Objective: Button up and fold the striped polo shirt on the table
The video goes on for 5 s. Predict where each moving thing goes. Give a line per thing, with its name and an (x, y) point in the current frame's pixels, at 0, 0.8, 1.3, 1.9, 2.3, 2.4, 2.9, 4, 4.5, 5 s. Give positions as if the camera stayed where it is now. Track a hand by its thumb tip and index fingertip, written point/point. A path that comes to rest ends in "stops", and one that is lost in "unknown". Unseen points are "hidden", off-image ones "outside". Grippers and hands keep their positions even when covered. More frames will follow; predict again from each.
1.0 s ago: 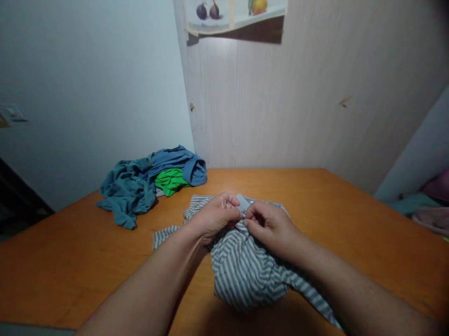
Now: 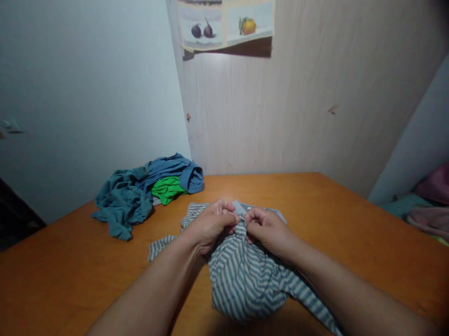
left hand: (242, 220)/(234, 210) (242, 218)/(234, 208) (245, 229)/(243, 219) (233, 250)/(235, 251) (235, 258)/(238, 245) (236, 257)/(237, 246) (230, 256)/(237, 245) (243, 228)/(242, 231) (245, 218)/(244, 223) (247, 216)/(243, 219)
right hand: (246, 228)/(247, 225) (243, 224)/(245, 226) (247, 224)/(251, 226) (253, 228)/(248, 231) (255, 232)/(248, 227) (255, 233)/(250, 234) (253, 249)/(239, 242) (252, 228)/(253, 232) (254, 218)/(252, 219) (254, 218)/(258, 221)

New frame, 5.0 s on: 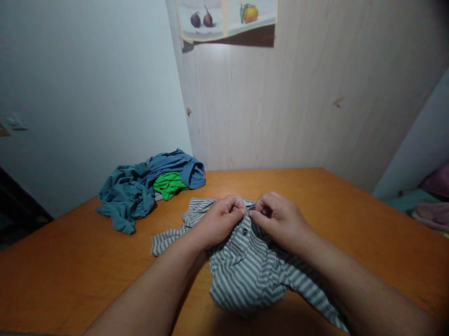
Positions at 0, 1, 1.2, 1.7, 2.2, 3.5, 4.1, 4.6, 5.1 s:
left hand: (248, 210)/(244, 214) (247, 215)/(241, 213) (244, 215)/(239, 211) (245, 214)/(238, 204) (243, 219)/(236, 205) (239, 218)/(235, 207) (241, 217)/(237, 206) (239, 218)/(235, 204) (247, 221)/(247, 206)
right hand: (255, 212)/(259, 216) (251, 218)/(248, 220) (250, 220)/(247, 221) (247, 218)/(250, 216) (248, 221)/(250, 217) (249, 221)/(247, 224) (248, 219)/(247, 221) (245, 217)/(247, 218) (248, 215)/(253, 221)

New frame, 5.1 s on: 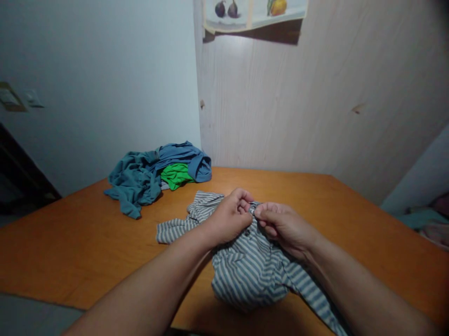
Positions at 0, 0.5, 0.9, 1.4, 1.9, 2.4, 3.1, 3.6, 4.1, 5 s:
left hand: (253, 219)/(254, 204) (246, 234)/(256, 231) (246, 244)/(262, 246) (247, 246)/(258, 247) (253, 209)/(256, 206) (250, 210)/(254, 208) (253, 210)/(250, 208) (251, 207)/(250, 207) (256, 212)/(254, 212) (255, 216)/(257, 213)
right hand: (255, 213)/(259, 219) (268, 201)/(268, 202) (254, 219)/(259, 228) (260, 207)/(263, 212) (259, 202)/(257, 211) (259, 210)/(253, 205) (268, 223)/(262, 213) (268, 215)/(268, 220) (259, 219)/(253, 220) (259, 212)/(263, 215)

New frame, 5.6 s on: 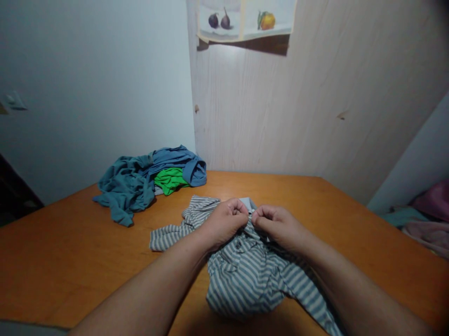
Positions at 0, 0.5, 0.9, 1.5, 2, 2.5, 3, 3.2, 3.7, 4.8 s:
left hand: (248, 221)/(247, 217) (249, 219)/(245, 212) (252, 223)/(249, 217) (247, 222)/(242, 214) (254, 221)/(245, 210) (250, 217)/(245, 208) (252, 222)/(247, 214) (253, 216)/(247, 212) (251, 213)/(244, 209) (254, 218)/(250, 214)
right hand: (254, 221)/(255, 225) (254, 218)/(258, 224) (254, 217)/(257, 222) (251, 222)/(254, 225) (255, 221)/(259, 224) (256, 211)/(260, 218) (253, 212)/(254, 218) (256, 211)/(259, 211) (258, 224)/(261, 224) (255, 212)/(256, 215)

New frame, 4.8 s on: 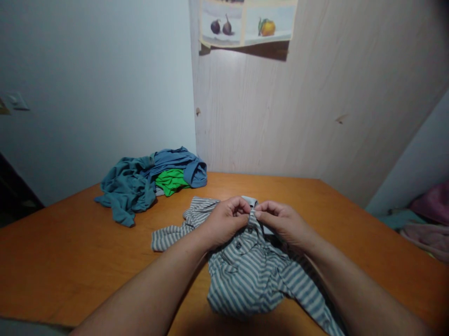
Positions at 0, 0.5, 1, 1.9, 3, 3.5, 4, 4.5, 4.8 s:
left hand: (254, 220)/(250, 215) (250, 221)/(251, 216) (249, 217)/(246, 210) (247, 219)/(239, 204) (248, 220)/(250, 215) (235, 201)/(238, 198) (231, 214)/(231, 205) (236, 219)/(233, 212) (231, 220)/(223, 223)
right hand: (255, 214)/(256, 216) (254, 214)/(258, 217) (251, 217)/(255, 220) (254, 218)/(255, 218) (253, 217)/(257, 220) (265, 203)/(264, 210) (266, 223)/(268, 227) (267, 220)/(270, 223) (278, 201)/(280, 205)

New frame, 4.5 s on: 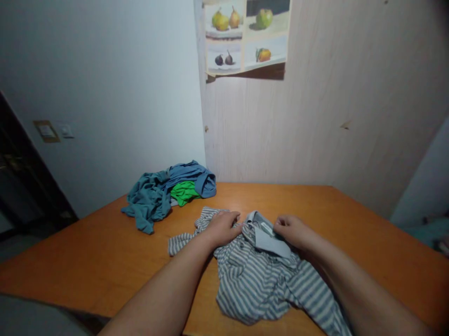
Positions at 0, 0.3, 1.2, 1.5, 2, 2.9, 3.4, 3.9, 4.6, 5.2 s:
gray and white striped polo shirt: (255, 271) (254, 265) (240, 267) (240, 268) (266, 277) (260, 274) (263, 243) (276, 264) (270, 245) (278, 187)
left hand: (244, 227)/(241, 221) (239, 228)/(232, 231) (182, 225)/(176, 230) (178, 254)/(172, 253) (184, 302)/(183, 288) (200, 303)/(191, 298) (150, 213)/(147, 219) (208, 285)/(208, 265) (199, 214)/(199, 207) (172, 123)/(174, 133)
right hand: (274, 228)/(278, 232) (284, 209)/(286, 213) (270, 229)/(277, 230) (272, 252)/(277, 253) (359, 246)/(357, 246) (317, 264)/(316, 267) unknown

